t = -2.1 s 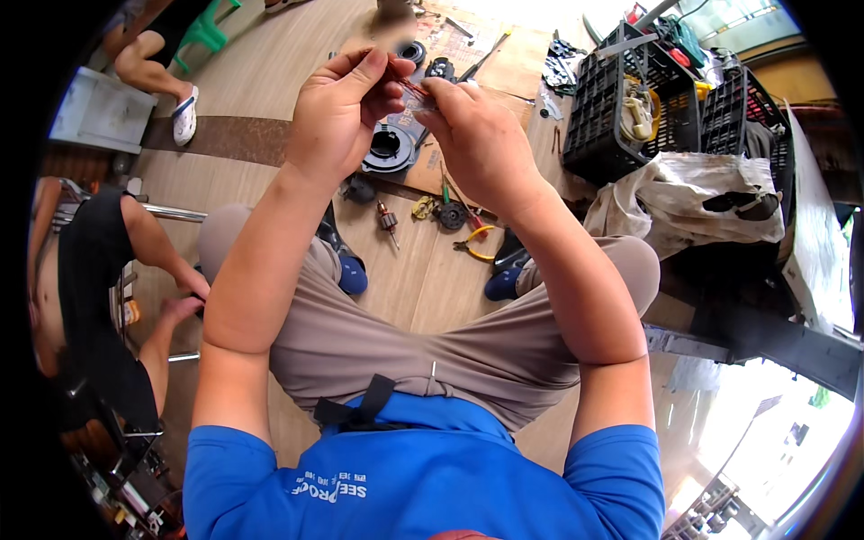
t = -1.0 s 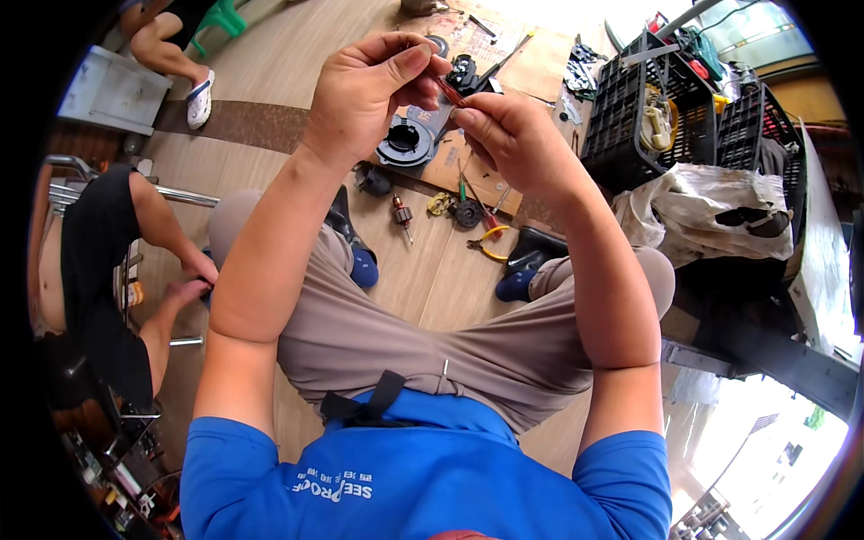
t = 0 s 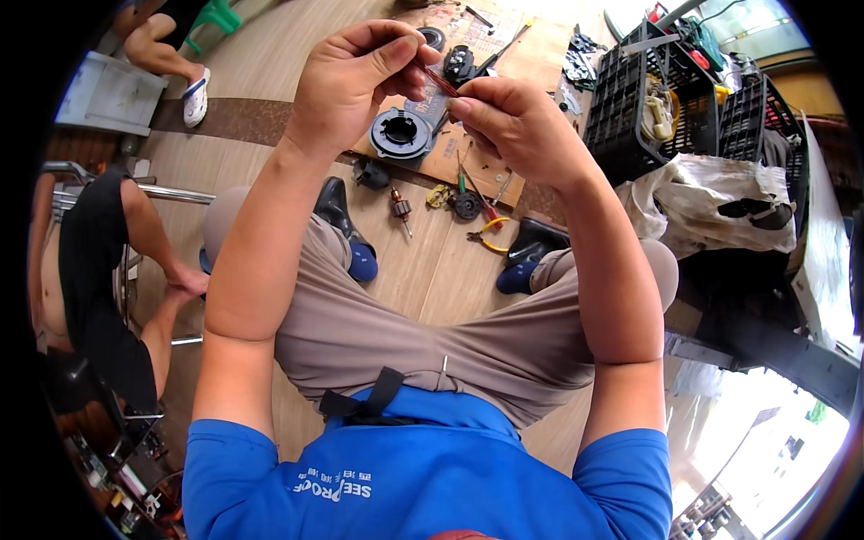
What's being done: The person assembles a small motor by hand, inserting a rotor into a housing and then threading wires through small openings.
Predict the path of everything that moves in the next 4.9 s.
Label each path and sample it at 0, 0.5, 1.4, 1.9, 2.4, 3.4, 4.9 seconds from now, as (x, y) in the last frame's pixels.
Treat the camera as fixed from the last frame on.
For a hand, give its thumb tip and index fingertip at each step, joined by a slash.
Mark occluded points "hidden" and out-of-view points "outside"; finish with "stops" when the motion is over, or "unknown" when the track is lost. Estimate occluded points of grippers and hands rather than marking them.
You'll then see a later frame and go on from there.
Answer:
bundle of copper wire: (440, 82) (450, 77) (459, 121) (465, 94) (467, 111) (464, 101) (457, 92)
left hand: (397, 38)/(421, 38) (417, 55)/(413, 26) (442, 119)/(447, 110) (453, 104)/(454, 99) (456, 123)/(462, 142) (457, 94)/(457, 108) (447, 97)/(454, 122)
right hand: (452, 101)/(452, 122) (471, 97)/(491, 109) (472, 127)/(490, 128) (512, 104)/(511, 93) (556, 49)/(529, 53) (487, 107)/(480, 102) (467, 104)/(456, 97)

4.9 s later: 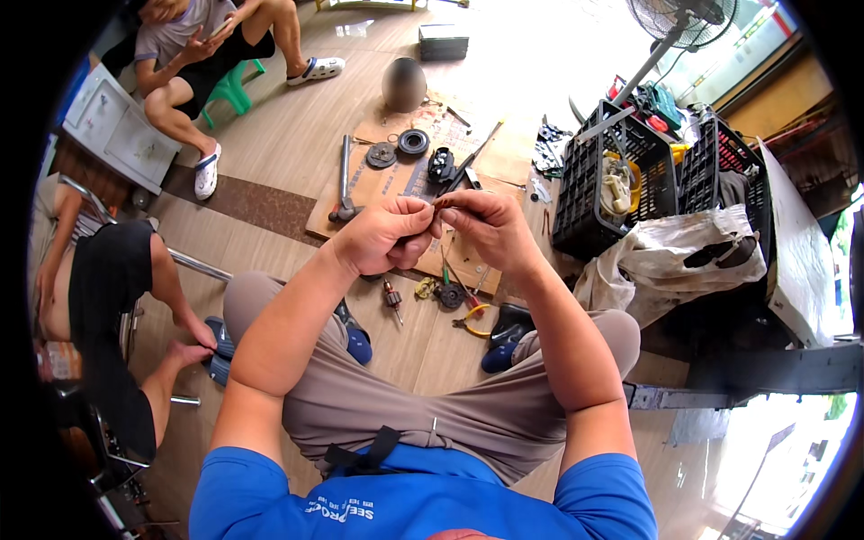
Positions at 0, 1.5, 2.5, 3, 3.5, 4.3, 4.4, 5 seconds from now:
bundle of copper wire: (436, 204) (458, 191) (468, 192) (463, 191) (467, 192) (465, 191) (463, 192) (467, 185)
left hand: (428, 208)/(434, 228) (445, 209)/(445, 212) (447, 221)/(453, 241) (449, 216)/(449, 225) (445, 213)/(456, 233) (451, 221)/(454, 236) (452, 222)/(449, 212) (448, 218)/(455, 219)
right hand: (443, 213)/(435, 207) (467, 186)/(460, 185) (480, 191)/(462, 187) (470, 184)/(461, 188) (471, 190)/(465, 195) (470, 189)/(462, 190) stops

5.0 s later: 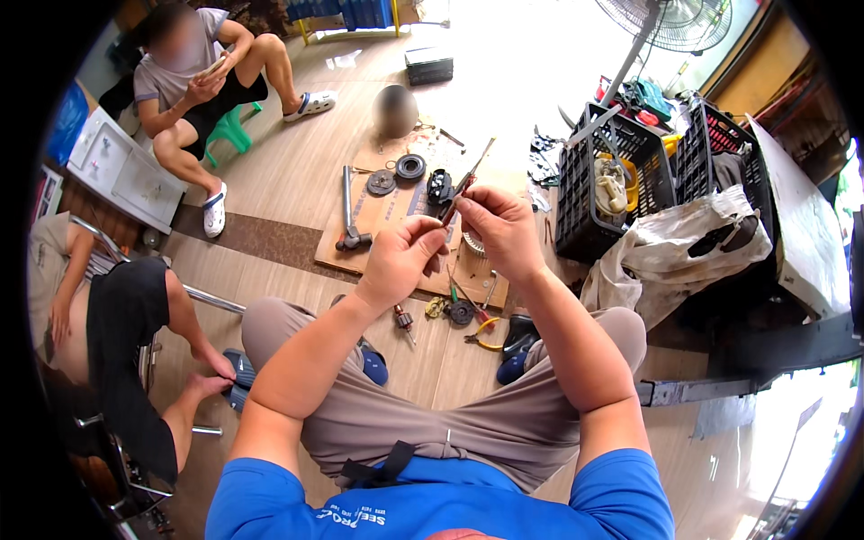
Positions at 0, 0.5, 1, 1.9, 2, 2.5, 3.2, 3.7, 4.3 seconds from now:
left hand: (443, 236)/(449, 236) (434, 238)/(450, 253) (441, 245)/(453, 254) (437, 227)/(445, 241) stops

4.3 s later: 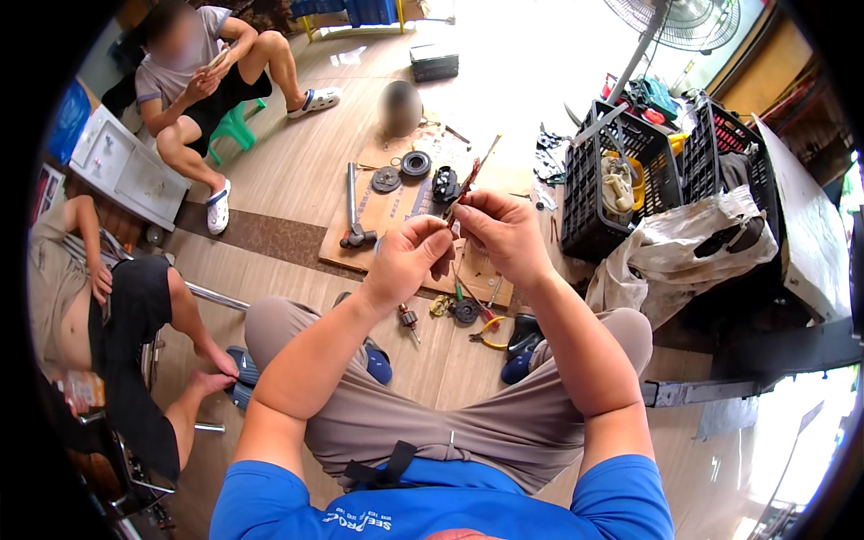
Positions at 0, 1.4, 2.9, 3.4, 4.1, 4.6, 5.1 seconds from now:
bundle of copper wire: (463, 193) (420, 187) (424, 247) (445, 220) (449, 215) (449, 217) (446, 230)
left hand: (442, 225)/(453, 243) (412, 229)/(426, 240) (427, 221)/(439, 254) (436, 231)/(440, 239) (442, 243)/(448, 251) (443, 243)/(443, 246) (441, 242)/(445, 242)
right hand: (457, 209)/(450, 207) (421, 223)/(423, 219) (454, 243)/(448, 232) (456, 229)/(454, 214) (447, 227)/(448, 228) (447, 224)/(442, 224) (451, 220)/(448, 227)

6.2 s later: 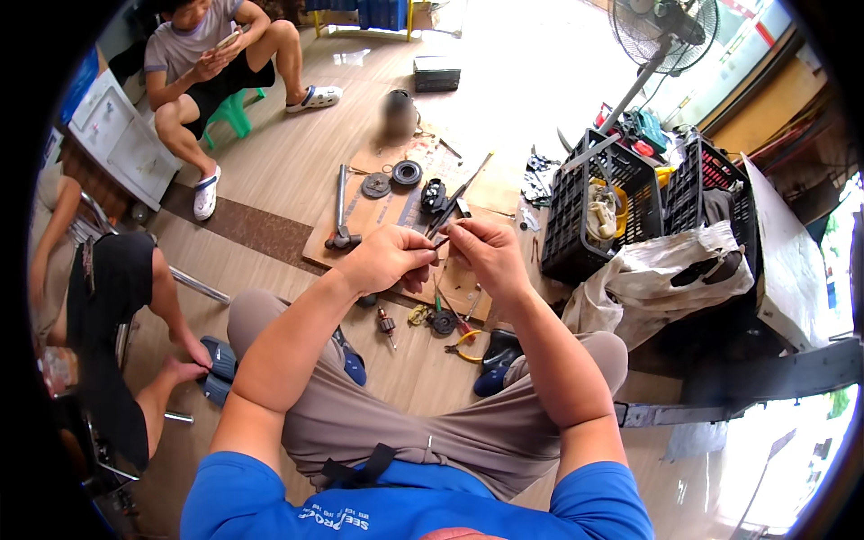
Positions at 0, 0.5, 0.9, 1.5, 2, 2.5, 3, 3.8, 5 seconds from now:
bundle of copper wire: (441, 242) (421, 228) (419, 233) (436, 251) (445, 245) (447, 250) (444, 238) (451, 237) (444, 252)
left hand: (432, 253)/(433, 265) (412, 234)/(413, 243) (410, 242)/(411, 247) (429, 254)/(436, 263) (440, 260)/(440, 266) (445, 267)/(448, 274) (440, 258)/(443, 263) (438, 255)/(446, 262) (438, 267)/(438, 271)
right hand: (449, 229)/(440, 235) (429, 210)/(424, 225) (427, 226)/(435, 231) (438, 233)/(434, 237) (453, 233)/(445, 245) (450, 237)/(443, 245) (448, 244)/(444, 243) (453, 233)/(452, 240) (448, 239)/(451, 252)

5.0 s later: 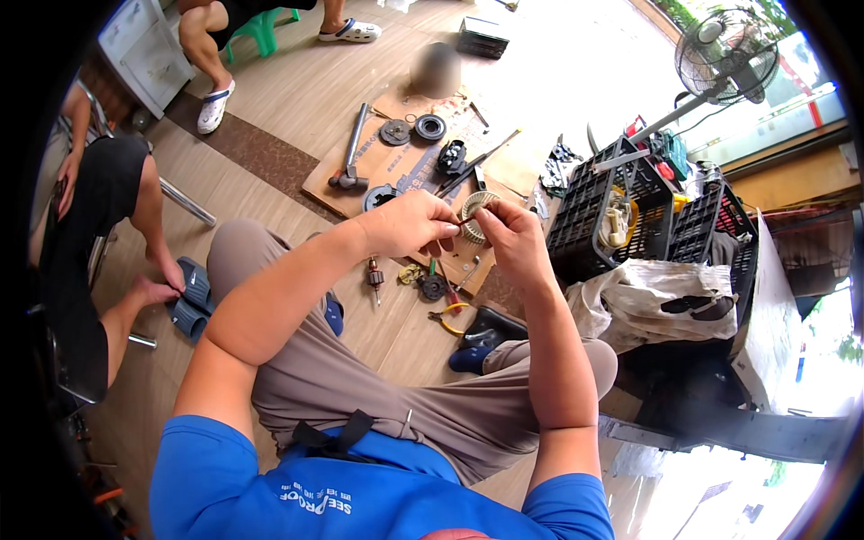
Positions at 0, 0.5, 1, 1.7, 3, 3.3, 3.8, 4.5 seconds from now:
bundle of copper wire: (467, 220) (463, 216) (470, 213) (473, 198) (469, 223) (468, 226) (466, 221) (462, 220)
left hand: (457, 234)/(456, 238) (450, 230)/(442, 222) (464, 225)/(466, 240) (462, 206)/(472, 229) (447, 223)/(450, 219) (455, 230)/(454, 227) (446, 220)/(445, 219) (439, 219)/(437, 222)
right hand: (476, 208)/(473, 222) (474, 211)/(478, 221) (479, 209)/(475, 214) (496, 215)/(497, 192) (481, 212)/(475, 226) (478, 214)/(476, 216) (474, 212)/(471, 229) (472, 212)/(468, 225)

